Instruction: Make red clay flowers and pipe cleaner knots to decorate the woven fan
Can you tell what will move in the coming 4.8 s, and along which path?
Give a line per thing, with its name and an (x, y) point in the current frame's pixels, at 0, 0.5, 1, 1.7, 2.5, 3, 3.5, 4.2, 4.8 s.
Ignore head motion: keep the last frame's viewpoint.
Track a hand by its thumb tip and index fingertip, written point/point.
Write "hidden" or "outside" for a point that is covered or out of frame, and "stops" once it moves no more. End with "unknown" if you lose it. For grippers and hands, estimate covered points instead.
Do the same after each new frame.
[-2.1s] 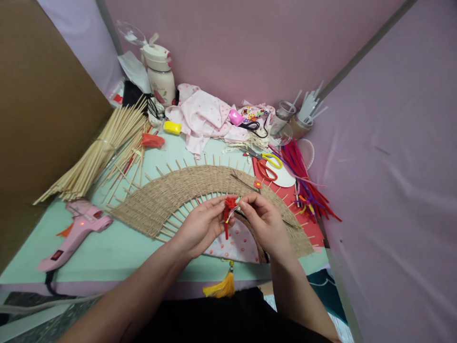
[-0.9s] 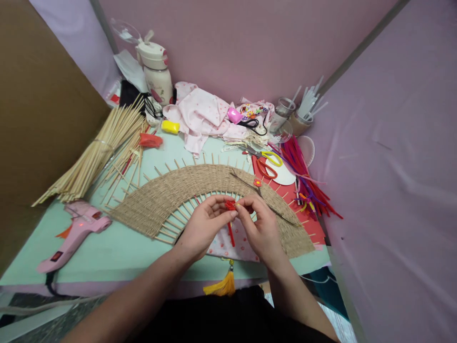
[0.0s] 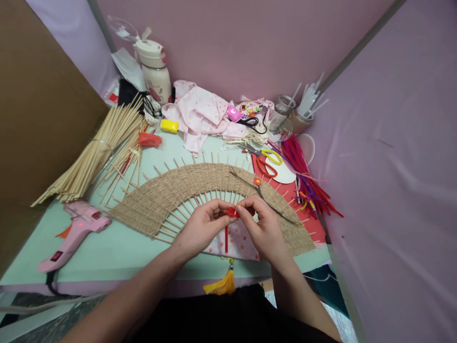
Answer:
red pipe cleaner flower: (231, 212) (229, 211) (229, 210) (226, 202) (227, 200) (230, 204) (228, 203) (222, 201) (219, 199)
left hand: (237, 218)/(238, 211) (236, 217)/(237, 208) (236, 215)/(234, 204) (231, 205)/(230, 203) (230, 201)/(228, 204) (235, 207)/(232, 211) (230, 203)/(229, 204) (223, 204)/(227, 204) (224, 201)/(224, 200)
right hand: (240, 207)/(238, 213) (239, 207)/(237, 211) (240, 205)/(238, 209) (234, 220)/(230, 222) (245, 206)/(242, 214) (239, 203)/(238, 207) (243, 203)/(241, 207) (237, 215)/(232, 212) (239, 207)/(236, 211)

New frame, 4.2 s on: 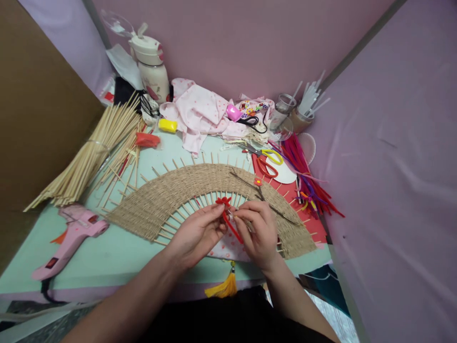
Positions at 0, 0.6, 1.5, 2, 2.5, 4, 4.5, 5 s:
red pipe cleaner flower: (224, 204) (221, 201) (226, 207) (230, 209) (225, 208) (215, 208) (226, 209) (226, 208)
yellow-tipped white flower stamens: (233, 215) (232, 211) (256, 211) (230, 209) (248, 202) (237, 209) (256, 201) (233, 206)
left hand: (225, 207)/(228, 207) (225, 203)/(225, 202) (231, 207)/(228, 210) (235, 208)/(230, 213) (231, 213)/(227, 212) (235, 207)/(226, 214) (227, 218)/(235, 212) (230, 209)/(229, 208)
right hand: (239, 218)/(234, 215) (241, 209)/(238, 214) (258, 213)/(255, 207) (237, 218)/(234, 213) (250, 206)/(249, 206) (237, 210)/(236, 215) (256, 201)/(253, 199) (236, 208)/(233, 205)

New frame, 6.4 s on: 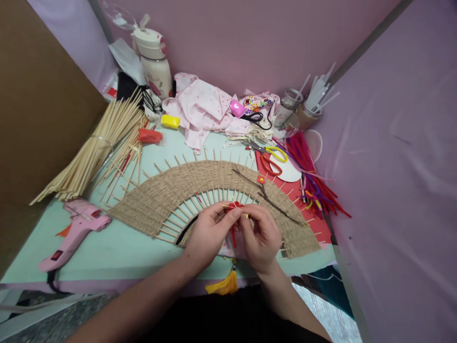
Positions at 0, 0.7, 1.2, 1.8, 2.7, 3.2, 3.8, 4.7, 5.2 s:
red pipe cleaner flower: (235, 207) (235, 211) (238, 205) (241, 209) (239, 209) (238, 209) (240, 211) (237, 223) (239, 207)
yellow-tipped white flower stamens: (237, 209) (238, 208) (239, 207) (242, 209) (239, 208) (242, 210) (242, 209) (237, 221) (235, 201)
left hand: (242, 210)/(242, 210) (242, 213)/(237, 214) (243, 207)/(238, 208) (244, 214)/(241, 211) (244, 206)/(240, 214) (241, 205)/(239, 211) (244, 210)/(244, 213) (242, 227)/(243, 235) (243, 204)/(242, 208)
right hand: (243, 215)/(239, 213) (245, 211)/(242, 211) (248, 214)/(242, 207) (250, 215)/(245, 211) (247, 219)/(242, 215) (244, 211)/(243, 214) (246, 211)/(247, 213) (245, 221)/(243, 227) (253, 210)/(251, 209)

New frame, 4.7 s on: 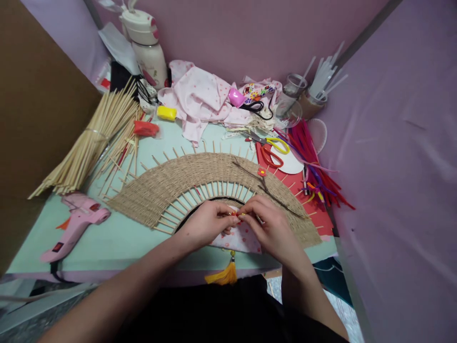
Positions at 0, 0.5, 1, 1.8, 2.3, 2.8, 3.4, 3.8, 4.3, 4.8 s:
red pipe cleaner flower: (234, 215) (236, 199) (238, 201) (235, 202) (235, 202) (235, 203) (236, 204) (235, 203) (237, 203) (239, 201)
yellow-tipped white flower stamens: (235, 213) (232, 193) (238, 199) stops
left hand: (240, 220)/(240, 228) (240, 197)/(240, 200) (245, 204)/(242, 201) (241, 202)/(236, 204) (242, 204)/(238, 205) (242, 207)/(240, 209) (237, 210)/(242, 208) (238, 207)/(241, 203) (244, 210)/(242, 203) (241, 207)/(245, 204)
right hand: (242, 214)/(241, 219) (251, 202)/(248, 201) (242, 201)/(241, 204) (240, 204)/(240, 208) (245, 201)/(240, 201) (244, 203)/(237, 204) (243, 204)/(238, 205) (243, 203)/(240, 205) (245, 203)/(241, 205) (244, 204)/(238, 203)

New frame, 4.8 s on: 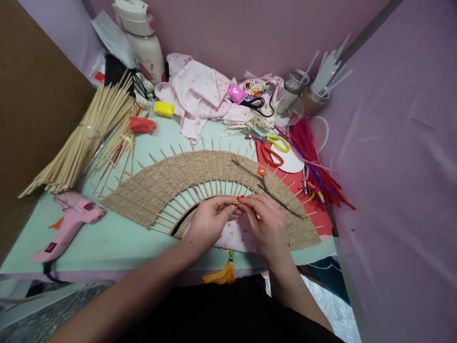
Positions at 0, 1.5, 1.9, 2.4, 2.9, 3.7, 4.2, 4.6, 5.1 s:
yellow-tipped white flower stamens: (236, 202) (243, 201) (243, 205) (243, 204) (243, 203) (242, 209) (243, 205) stops
left hand: (240, 206)/(244, 204) (242, 206)/(243, 201) (246, 209)/(243, 201) (252, 210)/(244, 201) (247, 202)/(240, 202) (247, 211)/(247, 210) (246, 202)/(243, 206) (246, 213)/(245, 207) (247, 208)/(242, 203)
right hand: (243, 203)/(236, 202) (244, 203)/(242, 208) (248, 205)/(245, 209) (249, 205)/(246, 209) (248, 206)/(242, 206) (246, 210)/(246, 214) (248, 208)/(243, 210) (246, 208)/(244, 214) (248, 206)/(247, 211)

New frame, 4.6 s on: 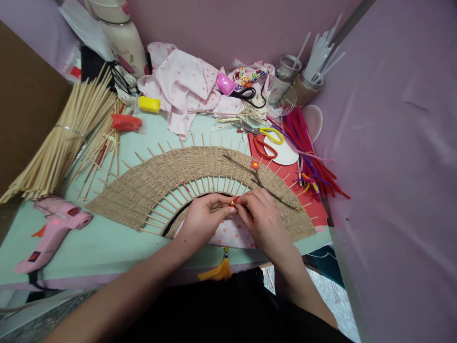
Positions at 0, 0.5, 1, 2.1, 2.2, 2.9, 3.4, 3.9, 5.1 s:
left hand: (238, 209)/(237, 204) (238, 205)/(233, 199) (240, 205)/(239, 198) (240, 201)/(238, 198) (240, 201)/(237, 198) (250, 210)/(245, 210) (238, 199)/(234, 198) (236, 204)/(227, 201) (231, 198)/(224, 195)
right hand: (238, 204)/(236, 211) (240, 202)/(239, 207) (242, 206)/(240, 209) (241, 202)/(240, 204) (241, 202)/(240, 203) (241, 205)/(241, 207) (248, 199)/(247, 198) (235, 208)/(232, 204) (232, 201)/(233, 199)

